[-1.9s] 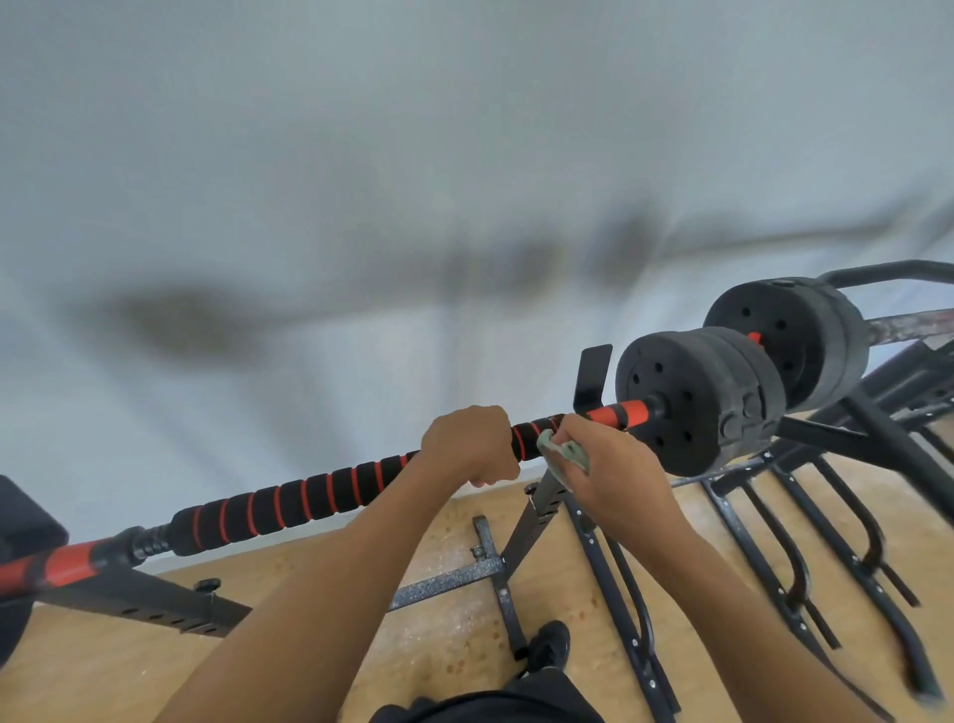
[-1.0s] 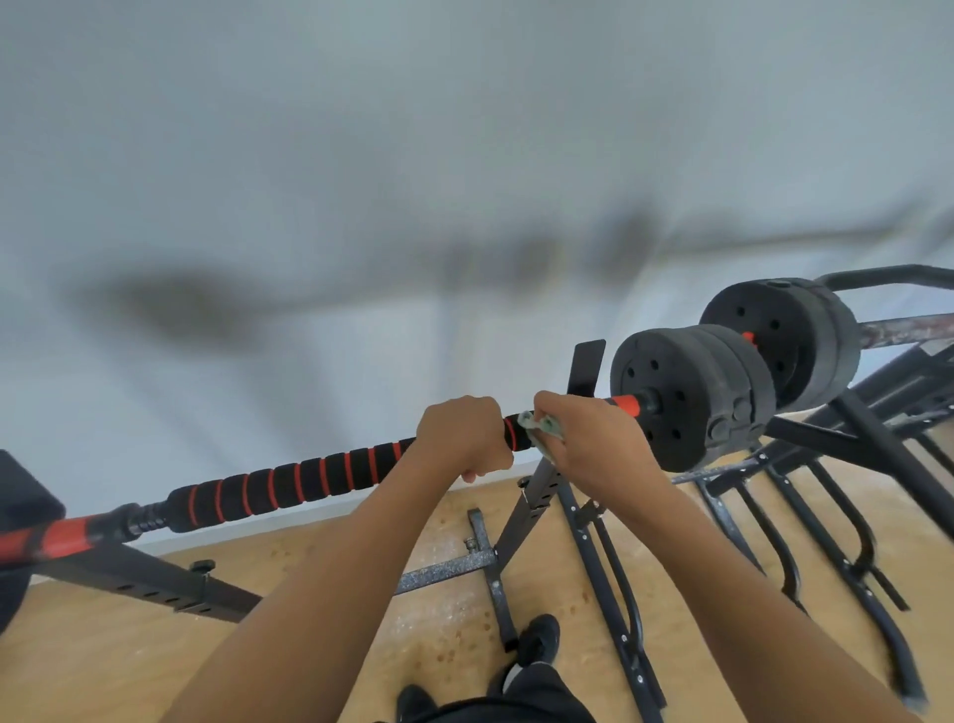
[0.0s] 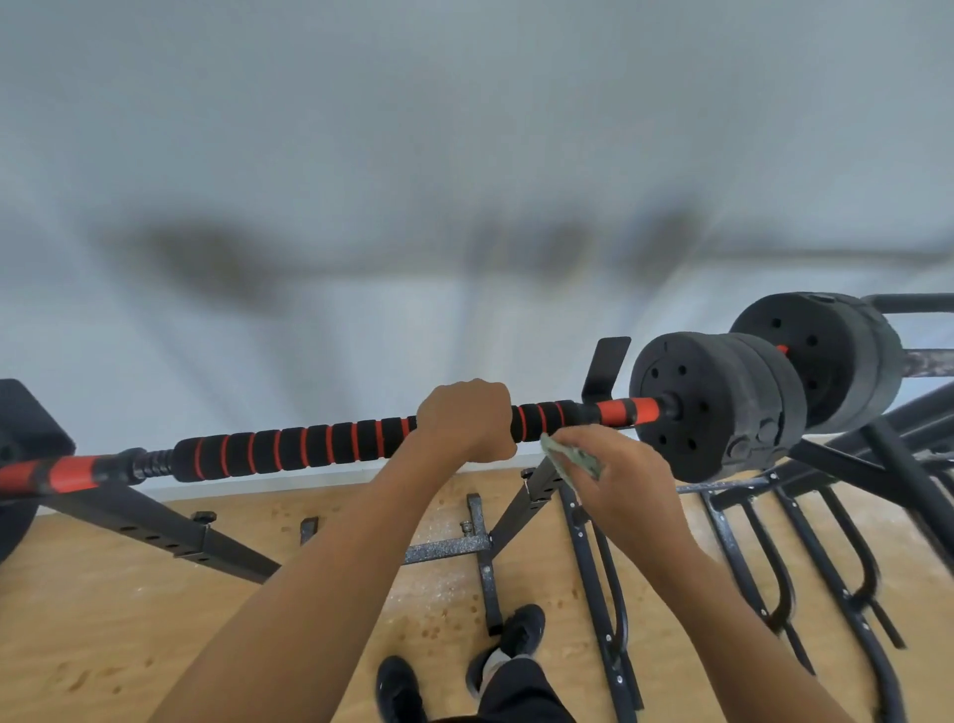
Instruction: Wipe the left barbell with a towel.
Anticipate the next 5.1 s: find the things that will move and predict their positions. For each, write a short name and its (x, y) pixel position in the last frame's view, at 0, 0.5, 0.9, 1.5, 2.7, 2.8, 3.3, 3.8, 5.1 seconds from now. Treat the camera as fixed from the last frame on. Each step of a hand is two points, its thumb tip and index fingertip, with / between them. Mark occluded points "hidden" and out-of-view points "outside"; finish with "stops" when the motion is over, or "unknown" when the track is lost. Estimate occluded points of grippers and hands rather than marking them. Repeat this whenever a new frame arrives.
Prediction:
green striped towel: (569, 458) (516, 382) (539, 493) (544, 380) (550, 402) (554, 403) (608, 393) (548, 398) (641, 399)
left hand: (496, 438)/(490, 421) (497, 424)/(493, 418) (505, 433)/(495, 416) (490, 415)/(491, 414) (513, 419)/(511, 415) (511, 421)/(508, 416) (513, 421)/(511, 408) (511, 416)/(508, 418) (516, 437)/(507, 426)
right hand: (550, 458)/(550, 436) (517, 373)/(522, 379) (530, 488)/(526, 476) (538, 378)/(545, 384) (556, 401)/(559, 402) (568, 406)/(566, 401) (608, 384)/(619, 398) (569, 416)/(551, 402) (647, 401)/(634, 381)

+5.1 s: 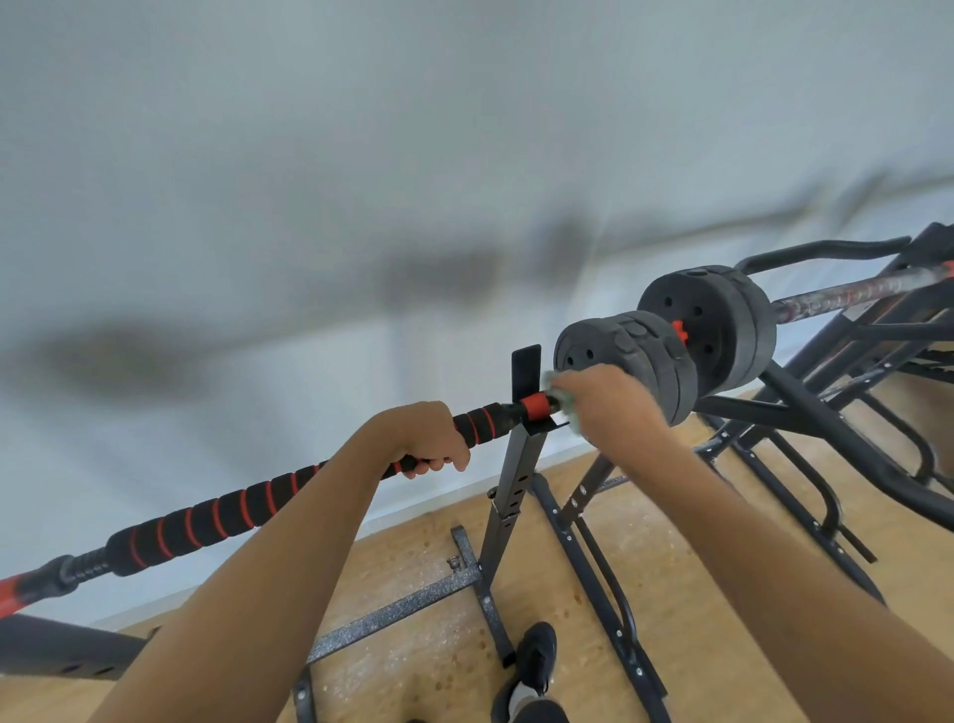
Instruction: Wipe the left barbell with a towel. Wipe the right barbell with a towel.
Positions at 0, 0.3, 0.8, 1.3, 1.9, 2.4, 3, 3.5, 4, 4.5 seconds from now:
green striped towel: (562, 400) (557, 398) (549, 395) (540, 392) (532, 503) (486, 431) (510, 478) (531, 520) outside outside
barbell with black and red foam grip and thick plate stacks: (320, 483) (323, 485) (329, 490) (327, 489) (328, 486) (324, 486) (327, 486) (324, 485) (662, 385) (662, 385)
left hand: (458, 464)/(448, 455) (445, 453)/(443, 448) (450, 448)/(450, 445) (397, 482)/(388, 440) (414, 475)/(373, 457) (416, 470)/(374, 447) (415, 469)/(377, 448) (394, 483)/(379, 443) outside outside
right hand: (567, 399)/(552, 384) (516, 428)/(497, 418) (521, 426)/(495, 420) (560, 362)/(538, 356) (544, 471)/(518, 459) (516, 455)/(498, 431) (467, 438)/(455, 424) (538, 489)/(536, 475) outside outside

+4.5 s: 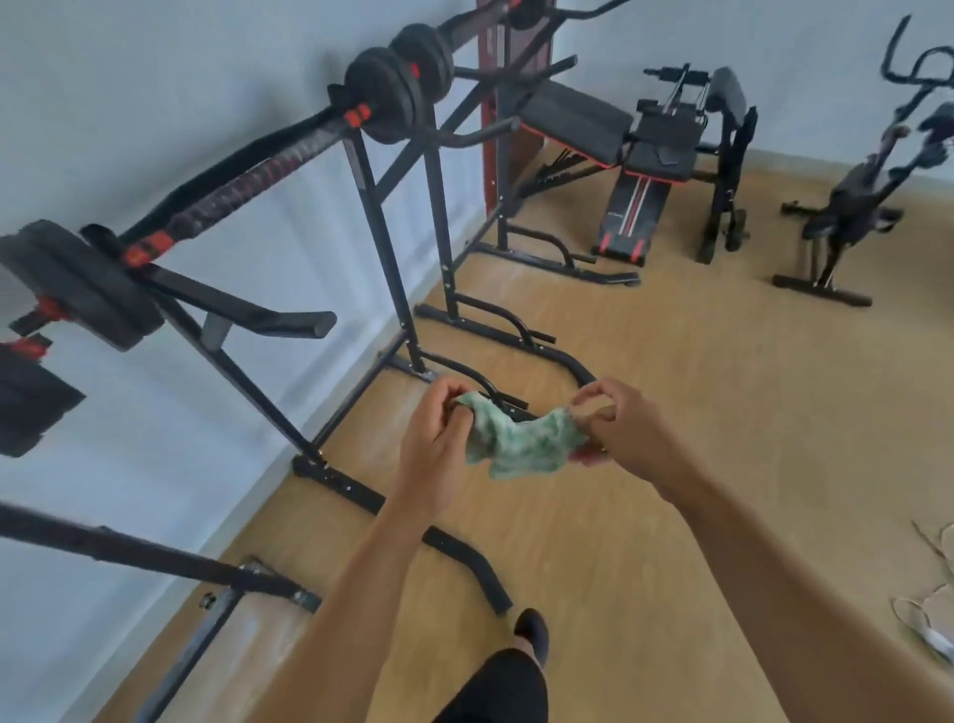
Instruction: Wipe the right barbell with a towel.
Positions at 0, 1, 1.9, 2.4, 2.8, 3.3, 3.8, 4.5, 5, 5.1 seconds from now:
green striped towel: (520, 438) (455, 176) (271, 165) (236, 139) (235, 143) (215, 174) (198, 155) (183, 155) (156, 201) (130, 222)
left hand: (464, 403)/(478, 406) (454, 188)/(451, 193) (264, 187)/(222, 184) (229, 157)/(206, 155) (236, 154)/(229, 172) (193, 176)/(206, 220) (208, 161)/(206, 172) (174, 146)/(163, 155) (137, 194)/(135, 204) (141, 222)/(124, 224)
right hand: (572, 407)/(574, 406) (444, 130)/(438, 155) (288, 143)/(270, 135) (249, 117)/(236, 108) (234, 120)/(234, 123) (196, 144)/(191, 137) (158, 135)/(134, 122) (182, 156)/(182, 172) (190, 161)/(176, 164) (207, 175)/(196, 183)

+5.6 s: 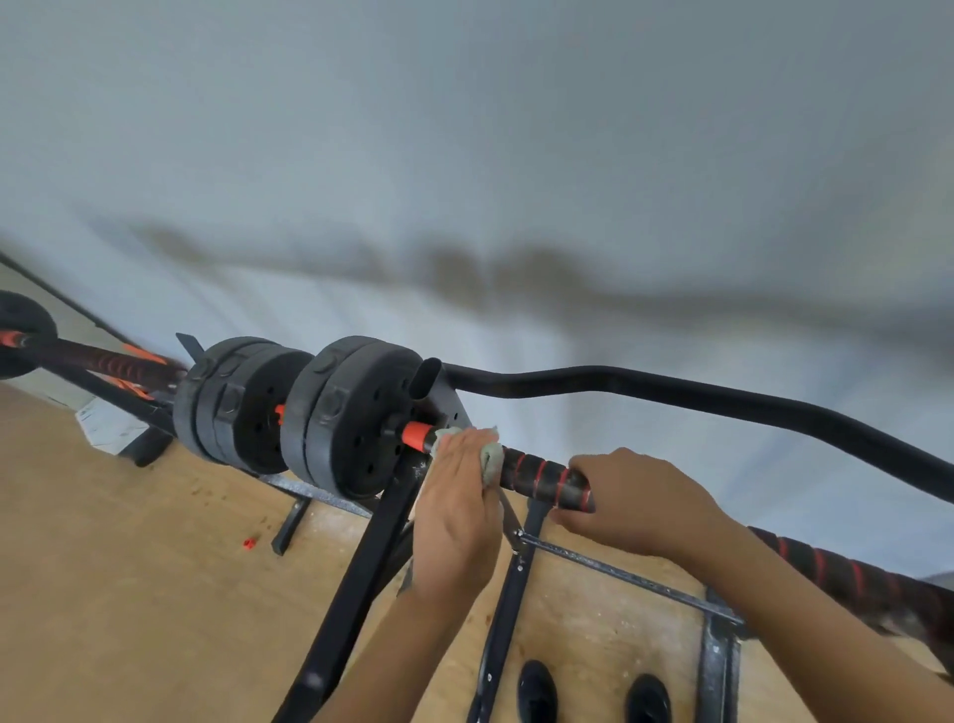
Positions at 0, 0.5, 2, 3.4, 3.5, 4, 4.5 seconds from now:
green striped towel: (480, 455) (422, 465) (440, 484) (496, 486) (488, 507) (463, 481) (487, 471)
barbell with dusty black and red grip: (671, 517) (650, 542) (647, 627) (713, 678) (709, 678) (704, 647) (708, 609)
left hand: (487, 462)/(502, 448) (418, 472)/(418, 427) (430, 497)/(432, 459) (499, 477)/(500, 501) (490, 502)/(505, 500) (452, 505)/(466, 453) (472, 491)/(489, 459)
right hand: (548, 513)/(575, 495) (578, 548)/(579, 497) (572, 581)/(585, 531) (596, 578)/(606, 556) (598, 580)/(604, 558) (592, 595)/(601, 575) (606, 548)/(638, 543)

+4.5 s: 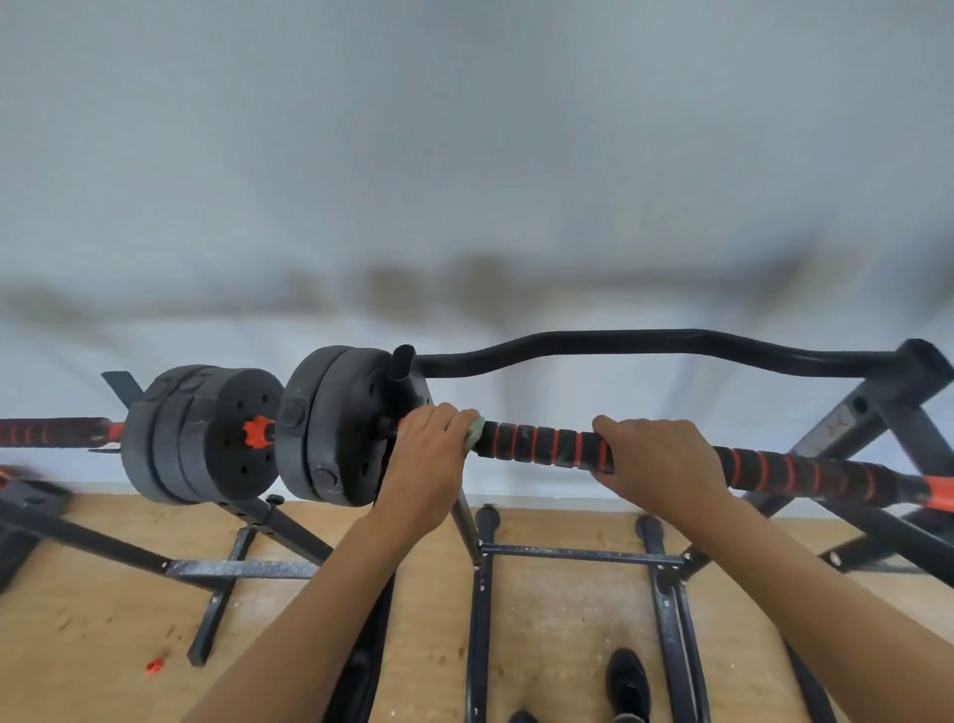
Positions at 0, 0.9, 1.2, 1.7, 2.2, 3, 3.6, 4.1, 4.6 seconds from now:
green striped towel: (473, 432) (500, 452) (499, 505) (539, 557) (504, 436) (504, 460) (492, 463) (496, 424) (498, 468)
barbell with dusty black and red grip: (678, 459) (672, 440) (668, 447) (668, 447) (675, 456) (671, 452) (672, 447) (672, 441) (665, 433)
left hand: (462, 454)/(472, 421) (482, 480)/(500, 421) (490, 483)/(511, 483) (487, 503)/(492, 499) (494, 485)/(466, 478) (491, 483)/(471, 478) (504, 499)/(473, 482) (498, 466)/(480, 451) (489, 446)/(474, 443)
right hand: (589, 458)/(613, 444) (593, 453)/(609, 445) (574, 494)/(572, 426) (510, 538)/(516, 521) (513, 442)/(510, 458) (501, 471)/(509, 466) (499, 462)/(507, 468) (497, 433)/(514, 446) (498, 474)/(507, 475)

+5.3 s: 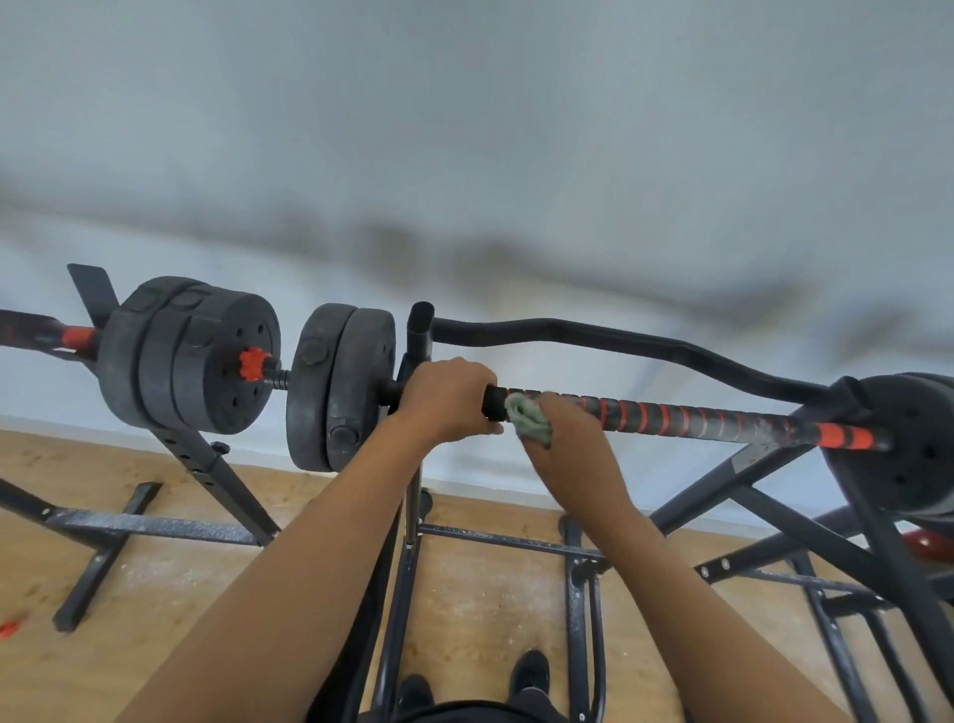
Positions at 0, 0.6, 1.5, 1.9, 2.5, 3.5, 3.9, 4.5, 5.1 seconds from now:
green striped towel: (528, 419) (516, 447) (518, 383) (522, 425) (580, 406) (563, 398) (566, 421) (524, 395) (517, 385)
left hand: (499, 421)/(478, 404) (498, 422)/(475, 411) (501, 396)/(484, 406) (493, 439)/(482, 427) (514, 434)/(496, 409) (516, 430)/(475, 405) (514, 435)/(476, 406) stops
right hand: (524, 426)/(535, 432) (534, 447)/(506, 424) (523, 395)/(538, 413) (545, 451)/(520, 400) (574, 370)/(564, 374) (552, 366)/(540, 358) (549, 384)/(554, 389) (519, 389)/(513, 397) (508, 378)/(504, 394)

